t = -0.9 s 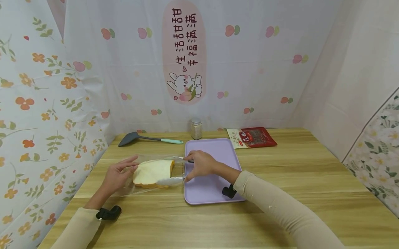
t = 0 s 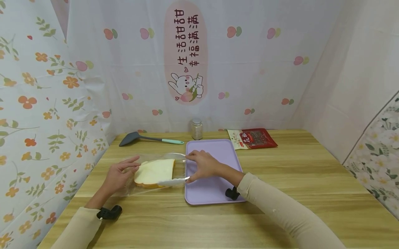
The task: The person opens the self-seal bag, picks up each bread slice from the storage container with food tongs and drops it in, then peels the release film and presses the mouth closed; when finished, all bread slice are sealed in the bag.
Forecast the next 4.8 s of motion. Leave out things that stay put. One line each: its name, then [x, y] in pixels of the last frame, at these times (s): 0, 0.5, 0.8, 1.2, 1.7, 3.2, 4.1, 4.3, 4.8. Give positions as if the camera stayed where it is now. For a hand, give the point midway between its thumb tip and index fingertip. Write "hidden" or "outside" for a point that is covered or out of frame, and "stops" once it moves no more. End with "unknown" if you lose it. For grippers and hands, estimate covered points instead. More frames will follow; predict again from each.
white-tipped metal food tongs: [190, 170] [192, 170] [193, 172] [194, 175] [197, 176] [242, 180] [274, 176] [278, 176] [282, 177]
left hand: [141, 167] [141, 167] [140, 167] [139, 169] [140, 169] [142, 171] [145, 173] stops
right hand: [187, 169] [189, 171] [188, 173] [189, 177] [192, 178] [239, 179] [271, 174] [274, 173] [280, 174]

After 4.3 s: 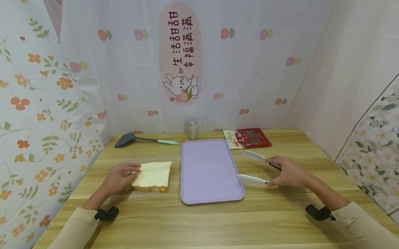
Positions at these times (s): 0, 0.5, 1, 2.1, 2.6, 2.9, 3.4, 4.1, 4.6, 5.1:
clear self-seal plastic bag: [147, 178] [147, 178] [147, 178] [147, 179] [148, 178] [142, 186] [142, 189] stops
white bread slice: [152, 174] [153, 174] [153, 174] [153, 174] [154, 174] [147, 183] [147, 186] stops
white bread slice: [152, 183] [152, 183] [152, 183] [152, 183] [153, 183] [146, 192] [145, 195] stops
left hand: [141, 174] [142, 175] [146, 172] [168, 160] [169, 160] [166, 164] [164, 166] [165, 166] [174, 165] [173, 166]
right hand: [268, 172] [274, 173] [271, 168] [177, 193] [170, 200] [165, 215] [166, 214] [167, 216] [180, 199] [177, 172]

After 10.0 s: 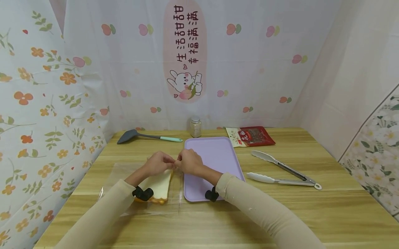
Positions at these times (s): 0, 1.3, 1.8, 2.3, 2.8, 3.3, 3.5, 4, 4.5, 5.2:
thin clear release film strip: [178, 185] [179, 181] [178, 184] [179, 188] [181, 190] [187, 191] [190, 193] [199, 202] [208, 211] [278, 225]
right hand: [179, 166] [187, 164] [187, 171] [190, 181] [197, 191] [206, 195] [209, 197] [222, 203] [235, 217] [288, 199]

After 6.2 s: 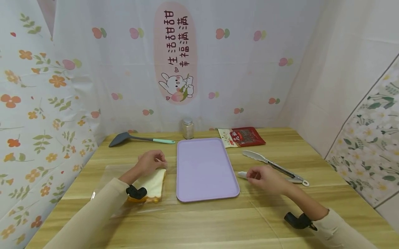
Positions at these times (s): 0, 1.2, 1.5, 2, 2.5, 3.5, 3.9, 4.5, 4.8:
clear self-seal plastic bag: [140, 189] [140, 187] [139, 188] [138, 192] [162, 197] [208, 171] [219, 153] [217, 156] [217, 158]
white bread slice: [147, 184] [146, 183] [145, 184] [144, 186] [165, 186] [207, 169] [218, 154] [216, 158] [217, 161]
white bread slice: [147, 193] [146, 192] [145, 193] [146, 195] [170, 190] [209, 157] [218, 142] [217, 146] [217, 149]
thin clear release film strip: [260, 210] [267, 222] stops
left hand: [166, 163] [168, 166] [166, 166] [160, 161] [162, 156] [185, 141] [193, 122] [190, 121] [188, 122]
right hand: [251, 180] [170, 211] [161, 214] [168, 207] [196, 186] [238, 149] [250, 122] [250, 123] [259, 122]

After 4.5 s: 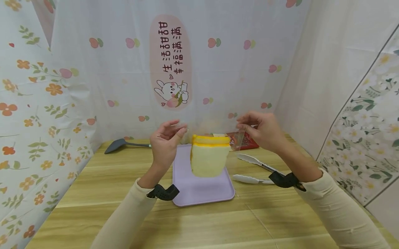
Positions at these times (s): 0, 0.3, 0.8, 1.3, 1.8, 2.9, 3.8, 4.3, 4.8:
clear self-seal plastic bag: [211, 158] [211, 160] [211, 163] [214, 166] [215, 169] [216, 168] [236, 171] [236, 171] [232, 171]
white bread slice: [209, 160] [211, 163] [211, 167] [215, 171] [216, 175] [216, 173] [241, 173] [242, 173] [237, 173]
white bread slice: [210, 149] [211, 151] [211, 156] [214, 160] [215, 162] [216, 161] [236, 165] [236, 165] [232, 164]
left hand: [184, 125] [182, 126] [186, 137] [185, 142] [182, 146] [181, 148] [201, 156] [204, 170] [201, 166]
right hand: [241, 125] [250, 125] [243, 128] [244, 133] [247, 135] [252, 135] [255, 135] [256, 134] [259, 134]

